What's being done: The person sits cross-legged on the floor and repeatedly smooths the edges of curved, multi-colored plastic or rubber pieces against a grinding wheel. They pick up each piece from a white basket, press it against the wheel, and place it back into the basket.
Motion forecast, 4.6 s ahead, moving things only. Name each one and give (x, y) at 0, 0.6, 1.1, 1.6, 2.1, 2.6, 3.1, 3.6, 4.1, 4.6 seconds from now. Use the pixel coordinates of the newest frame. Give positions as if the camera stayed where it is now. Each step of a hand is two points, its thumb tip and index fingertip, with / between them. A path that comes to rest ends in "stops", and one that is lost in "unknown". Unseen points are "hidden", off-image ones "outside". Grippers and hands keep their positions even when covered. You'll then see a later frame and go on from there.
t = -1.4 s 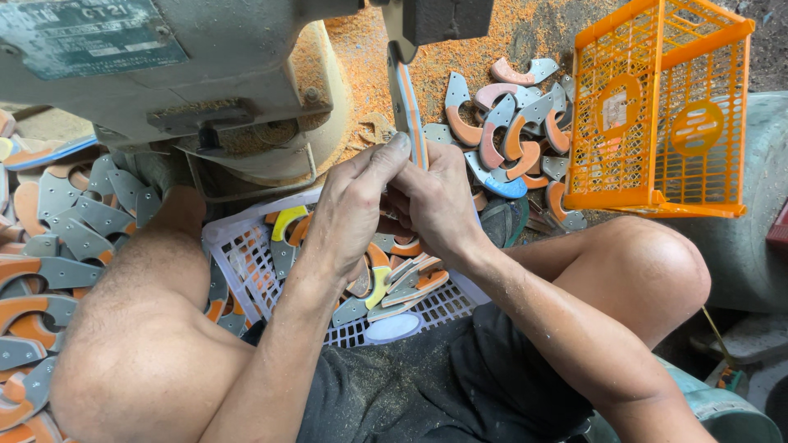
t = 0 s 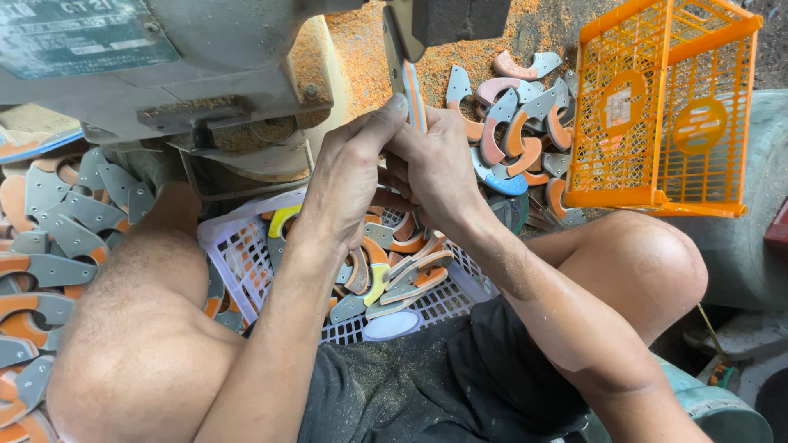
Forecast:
curved orange and gray layered piece: (415, 108) (410, 120) (411, 155) (410, 154) (406, 144) (406, 136) (406, 132) (407, 124) (405, 117) (407, 107)
left hand: (391, 99)/(418, 128) (385, 113)/(411, 145) (386, 142)/(383, 133) (399, 163)/(410, 151) (399, 155)/(410, 144) (399, 149)/(409, 140) (397, 145)/(407, 142) (399, 140)/(409, 140) (396, 133)/(407, 144) (396, 126)/(407, 135)
right hand: (387, 118)/(380, 147) (380, 132)/(384, 159) (419, 140)/(402, 160) (420, 130)/(395, 167) (421, 121)/(398, 169) (418, 115)/(397, 157) (413, 116)/(394, 156) (414, 113)/(398, 148) (413, 104)/(397, 139) (409, 96)/(394, 133)

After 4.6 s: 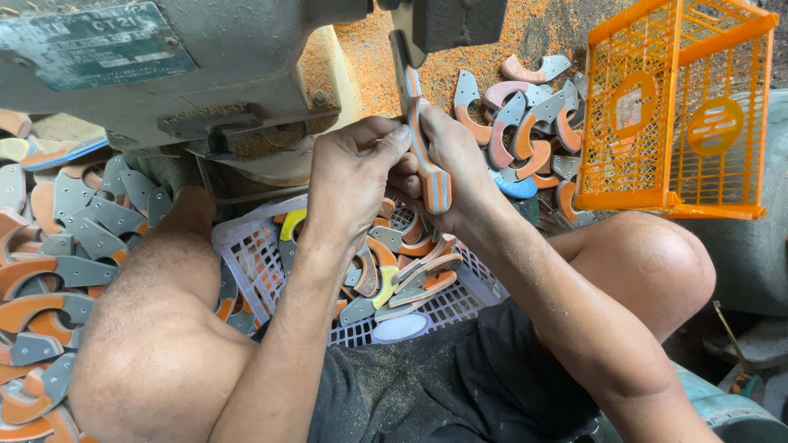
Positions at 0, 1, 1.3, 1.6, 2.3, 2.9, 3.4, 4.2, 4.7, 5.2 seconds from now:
curved orange and gray layered piece: (415, 113) (415, 103) (415, 100) (414, 98) (422, 161) (419, 153) (415, 130) (416, 116) (416, 109) (416, 98)
left hand: (404, 133)/(415, 141) (404, 117)/(412, 125) (403, 113)/(411, 127) (401, 114)/(410, 125) (413, 174)/(417, 177) (410, 168)/(417, 167) (409, 146)/(417, 146) (405, 130)/(415, 134) (402, 121)/(414, 125) (402, 111)/(414, 107)
right hand: (417, 103)/(402, 140) (415, 85)/(403, 126) (411, 82)/(402, 122) (414, 78)/(399, 119) (433, 136)/(411, 177) (433, 128)/(409, 176) (429, 109)/(407, 149) (426, 95)/(405, 136) (423, 82)/(405, 129) (423, 70)/(402, 116)

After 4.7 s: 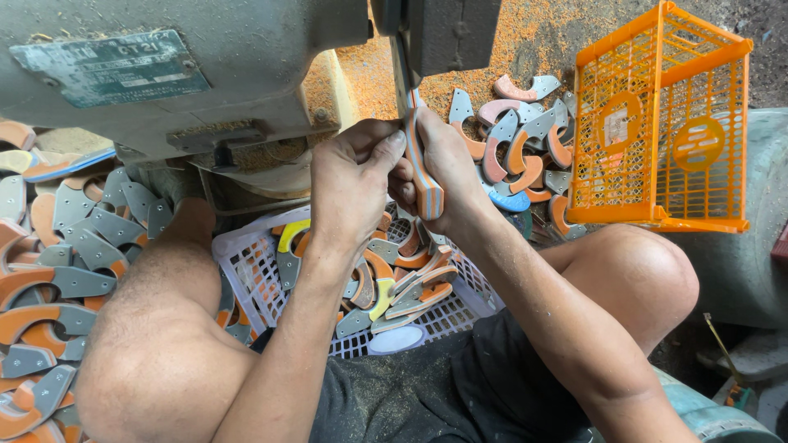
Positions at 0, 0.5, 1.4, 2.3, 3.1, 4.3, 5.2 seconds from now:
curved orange and gray layered piece: (412, 123) (412, 113) (414, 103) (417, 95) (414, 162) (415, 136) (416, 97)
left hand: (399, 134)/(410, 138) (399, 125)/(410, 121) (397, 114)/(408, 114) (401, 103)/(415, 105) (431, 175)/(403, 138) (425, 159)/(417, 166) (421, 106)/(420, 132)
right hand: (419, 98)/(402, 142) (418, 86)/(399, 130) (419, 86)/(400, 124) (414, 66)/(400, 116) (396, 197)/(394, 190) (398, 165)/(402, 193) (394, 124)/(390, 148)

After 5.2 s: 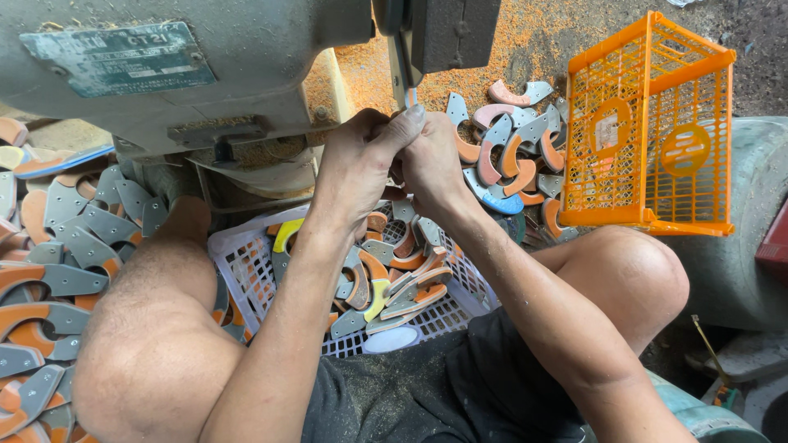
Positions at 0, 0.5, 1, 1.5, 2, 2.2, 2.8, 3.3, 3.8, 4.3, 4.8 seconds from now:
curved orange and gray layered piece: (409, 98) (390, 162) (255, 243) (147, 308) (57, 361) stops
curved orange and gray layered piece: (358, 285) (358, 285) (359, 289) (365, 253) (406, 191) (416, 179) (422, 167) (420, 163) (420, 155) (419, 149) (418, 145)
left hand: (414, 109)/(412, 135) (399, 148)/(369, 134) (157, 265)/(145, 236) outside (408, 191)/(406, 176) (410, 184)/(416, 171) (409, 178)/(429, 194) (405, 174)/(425, 195) (405, 166)/(426, 187) (405, 161)/(425, 182) (402, 157)/(422, 180)
right hand: (387, 128)/(384, 150) (369, 195)/(371, 202) (375, 288)/(368, 272) (373, 268)/(373, 267) (388, 216)/(392, 224) (391, 199)/(398, 221) (396, 189)/(405, 216) (395, 186)/(399, 213) (394, 179)/(400, 207) (394, 173)/(401, 202) (393, 168)/(402, 198)

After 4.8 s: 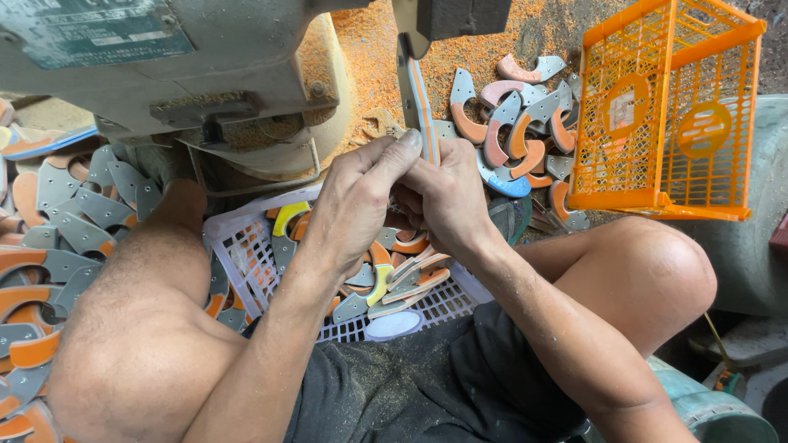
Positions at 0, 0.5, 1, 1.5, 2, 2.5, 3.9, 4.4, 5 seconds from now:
curved orange and gray layered piece: (425, 123) (426, 114) (426, 102) (425, 95) (420, 149) (420, 167) (419, 149) (418, 141) (419, 130)
left hand: (406, 137)/(429, 164) (405, 126)/(428, 158) (404, 109)/(428, 139) (405, 99)/(424, 132) (385, 116)/(389, 128) (410, 164)/(408, 144) (410, 158)/(421, 147) (409, 152)/(420, 150) (411, 144)/(419, 153)
right hand: (396, 149)/(406, 183) (394, 140)/(402, 173) (394, 125)/(394, 156) (394, 118)/(395, 152) (388, 159)/(395, 178) (431, 140)/(406, 172) (428, 122)/(404, 160) (428, 121)/(405, 154) (421, 115)/(407, 149)

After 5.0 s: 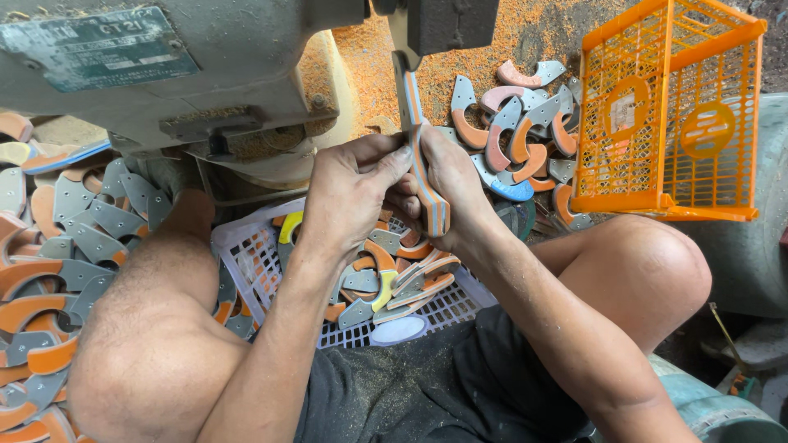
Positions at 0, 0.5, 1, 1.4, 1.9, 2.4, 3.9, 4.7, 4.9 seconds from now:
curved orange and gray layered piece: (416, 138) (416, 128) (416, 116) (416, 110) (413, 105) (413, 102) (416, 162) (415, 133) (414, 128)
left hand: (408, 151)/(416, 160) (406, 144)/(412, 155) (404, 134)/(413, 143) (403, 128)/(411, 136) (399, 124)/(409, 131) (399, 120)/(408, 133) (406, 174)/(416, 164) (404, 145)/(416, 139) (406, 142)/(416, 136)
right hand: (418, 124)/(405, 157) (421, 112)/(405, 151) (418, 100)/(404, 140) (418, 95)/(398, 130) (412, 92)/(396, 127) (411, 86)/(399, 125) (429, 139)/(407, 181) (425, 113)/(403, 158) (423, 112)/(404, 154)

